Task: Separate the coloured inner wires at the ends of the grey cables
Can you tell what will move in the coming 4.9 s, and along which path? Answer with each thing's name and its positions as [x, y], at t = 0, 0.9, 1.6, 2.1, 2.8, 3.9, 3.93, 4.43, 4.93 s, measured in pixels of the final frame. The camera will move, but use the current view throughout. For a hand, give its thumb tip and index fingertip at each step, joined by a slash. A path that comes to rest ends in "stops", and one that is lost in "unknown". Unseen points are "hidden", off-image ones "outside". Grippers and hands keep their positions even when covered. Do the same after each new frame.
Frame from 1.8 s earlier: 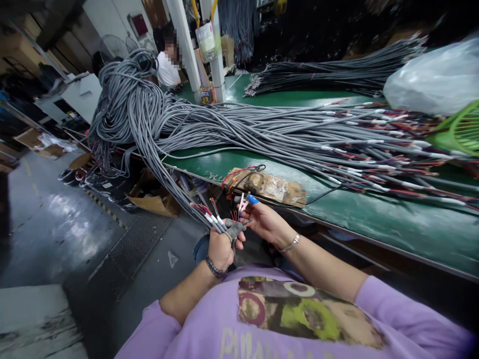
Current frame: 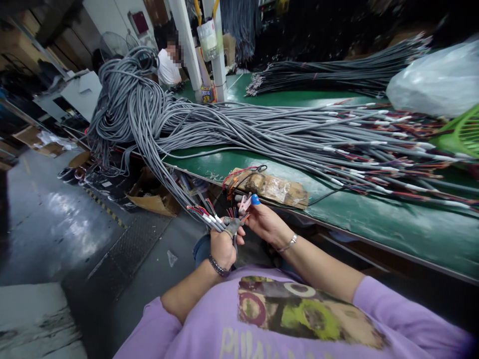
left hand: [239, 218]/[237, 226] [239, 224]/[238, 232] [237, 218]/[236, 227] [240, 218]/[238, 226] [251, 236]/[247, 243] [240, 225]/[238, 232] [239, 224]/[238, 232] [241, 221]/[242, 226] [245, 221]/[245, 227]
right hand: [251, 195]/[242, 202] [250, 215]/[246, 220] [252, 196]/[243, 205] [253, 194]/[244, 203] [239, 230]/[243, 233] [240, 222]/[245, 227] [240, 222]/[245, 226] [250, 198]/[243, 209] [251, 195]/[239, 205]

